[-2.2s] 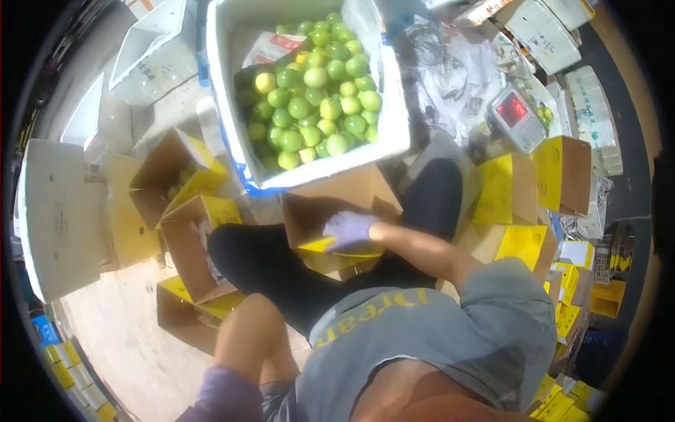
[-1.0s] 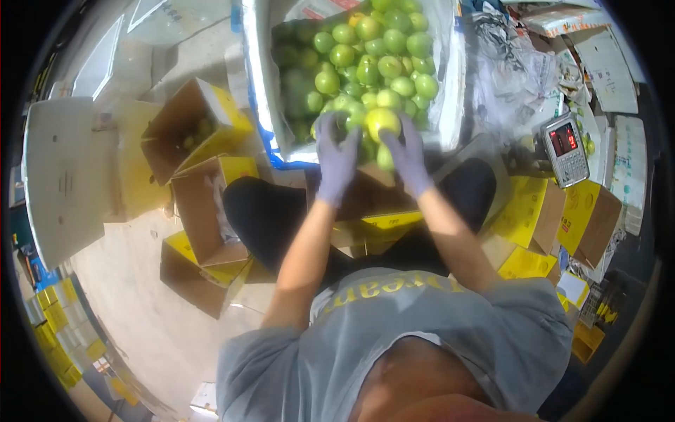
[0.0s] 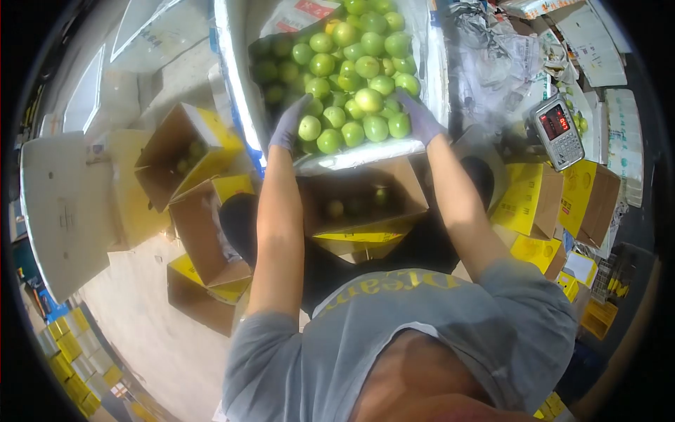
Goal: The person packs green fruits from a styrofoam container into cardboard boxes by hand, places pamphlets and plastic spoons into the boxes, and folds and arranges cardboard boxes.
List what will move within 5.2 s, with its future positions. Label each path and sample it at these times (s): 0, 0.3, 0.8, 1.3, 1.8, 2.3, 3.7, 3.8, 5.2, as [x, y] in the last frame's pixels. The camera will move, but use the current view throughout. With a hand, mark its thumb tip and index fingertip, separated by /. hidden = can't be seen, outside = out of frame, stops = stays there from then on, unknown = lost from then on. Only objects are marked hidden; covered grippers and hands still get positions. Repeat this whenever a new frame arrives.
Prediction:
handful of green fruits: [353, 118] [351, 118] [351, 122] [356, 189] [358, 206] hidden hidden hidden hidden
left hand: [308, 94]/[318, 99] [313, 90]/[326, 94] [335, 96]/[344, 96] [372, 198]/[364, 198] [342, 117]/[321, 127] [336, 105]/[330, 106] [323, 82]/[312, 82] [320, 81]/[322, 88] [342, 62]/[313, 38]
right hand: [398, 88]/[390, 93] [396, 102]/[385, 92] [383, 104]/[374, 97] [380, 212]/[387, 208] [372, 100]/[380, 104] [387, 93]/[373, 103] [389, 77]/[397, 79] [386, 79]/[390, 83] [346, 33]/[357, 14]

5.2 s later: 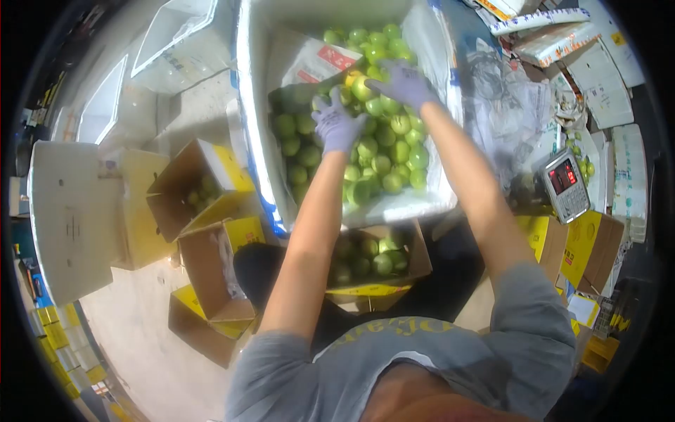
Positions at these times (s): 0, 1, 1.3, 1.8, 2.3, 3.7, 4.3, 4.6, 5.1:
yellow cardboard box: [374, 260] [374, 260] [374, 260] [374, 260] [370, 277] [508, 242] [501, 248] stops
left hand: [360, 119]/[333, 91] [350, 122]/[328, 107] [353, 130]/[335, 118] [378, 267]/[367, 234] [326, 279]/[307, 263] [393, 166]/[372, 152] [523, 268]/[520, 228] [306, 277]/[293, 260] [198, 304]/[191, 299]
right hand: [367, 90]/[378, 68] [365, 96]/[367, 101] [344, 108]/[359, 103] [394, 232]/[392, 221] [416, 264]/[426, 262] [409, 180]/[411, 154] [531, 265]/[537, 260] [476, 243]/[484, 232] [360, 191]/[380, 173]

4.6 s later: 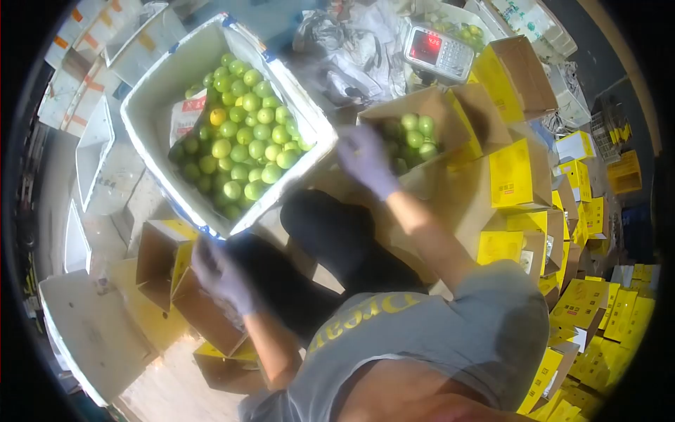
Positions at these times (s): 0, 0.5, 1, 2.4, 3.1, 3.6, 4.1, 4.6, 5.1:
yellow cardboard box: [413, 135] [413, 135] [413, 135] [413, 135] [413, 135] [413, 135] [413, 135] [413, 141] [425, 166]
clear packet of plastic spoons: hidden hidden [207, 312] [201, 334] [209, 330] [211, 337] [276, 275] [414, 147] hidden
printed pamphlet: hidden hidden hidden [228, 377] [258, 343] [251, 360] [238, 292] hidden hidden
left hand: [215, 243]/[203, 237] [198, 336]/[195, 338] [218, 326]/[215, 326] [191, 347]/[193, 339] [259, 357]/[254, 349] [240, 358]/[237, 356] [244, 296]/[244, 295] [288, 203]/[284, 202] [296, 236]/[291, 233]
right hand: [341, 143]/[343, 131] [267, 181]/[276, 160] [334, 116]/[356, 97] [201, 335]/[201, 328] [210, 333]/[216, 333] [215, 343]/[220, 344] [282, 280]/[277, 272] [420, 174]/[415, 139] [455, 151]/[459, 146]

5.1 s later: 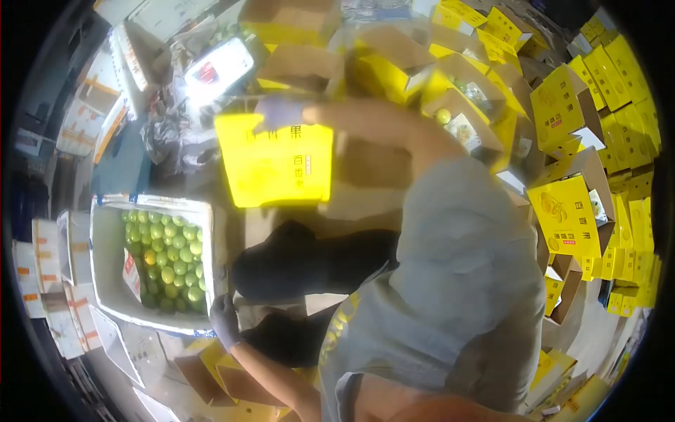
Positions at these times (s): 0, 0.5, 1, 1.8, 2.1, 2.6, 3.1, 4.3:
yellow cardboard box: [276, 158] [495, 67] [531, 82] hidden hidden hidden hidden hidden
yellow cardboard box: [290, 23] [290, 23] [290, 23] outside [172, 255] [249, 281] [247, 275] [247, 275]
ripe yellow fruit: [150, 257] [150, 257] [150, 257] [150, 257] [150, 257] [150, 257] [150, 258] [222, 404]
left hand: [225, 297]/[226, 296] [229, 268]/[228, 271] [244, 268]/[239, 269] [227, 321]/[228, 326] [209, 373]/[213, 372] [209, 359]/[206, 360] [190, 351]/[190, 354] [211, 400]/[216, 403]
right hand: [257, 137]/[264, 126] [514, 35]/[514, 22] [493, 16]/[500, 15] outside [226, 191]/[218, 182] [243, 268]/[244, 259] [153, 263]/[144, 249] [199, 276]/[199, 272]

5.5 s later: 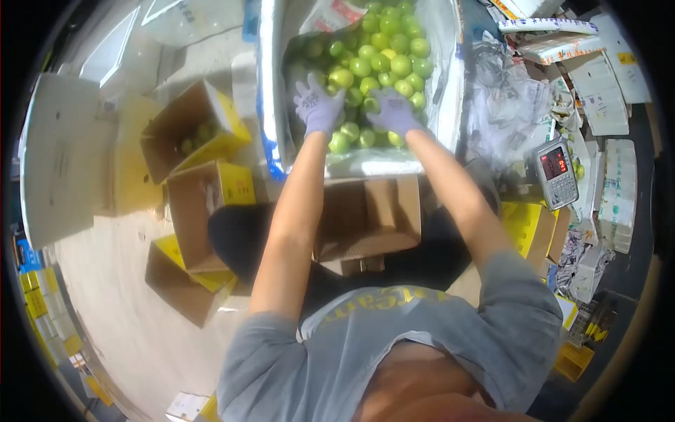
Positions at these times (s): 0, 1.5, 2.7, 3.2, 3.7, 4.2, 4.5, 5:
left hand: [346, 94]/[312, 75] [348, 123]/[329, 107] [342, 111]/[311, 102] [331, 92]/[315, 98] [328, 9]/[313, 17] [345, 25]/[327, 33] [346, 62]/[327, 64] [387, 157]/[382, 145]
right hand: [368, 116]/[372, 92] [371, 110]/[388, 90] [392, 158]/[394, 135] [395, 94]/[402, 82] [370, 9]/[378, 9] [364, 29]/[362, 30] [366, 50]/[360, 53] [397, 151]/[391, 138]

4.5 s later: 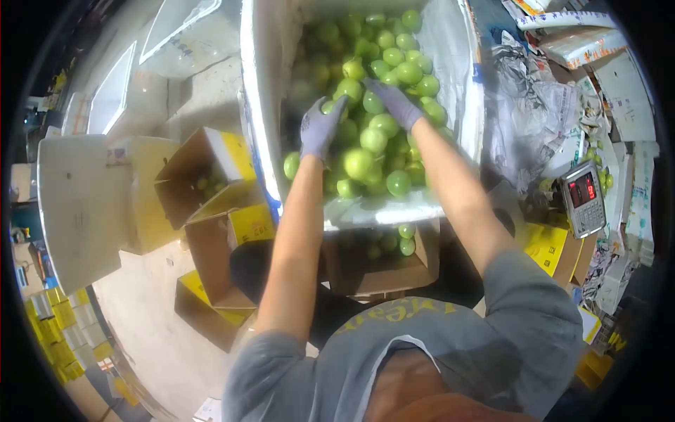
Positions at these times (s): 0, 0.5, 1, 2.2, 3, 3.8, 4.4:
handful of green fruits: hidden hidden hidden hidden [364, 147] [389, 220] [390, 251]
left hand: [346, 99]/[328, 99] [390, 225]/[385, 211] [342, 157]/[302, 144] [390, 261]/[377, 245] [317, 143]/[348, 144] [362, 206]/[372, 204] [381, 159]/[361, 151]
right hand: [368, 82]/[363, 83] [401, 218]/[396, 199] [396, 171]/[410, 156] [396, 255]/[389, 233] [372, 121]/[357, 105] [382, 205]/[381, 189] [401, 170]/[416, 157]

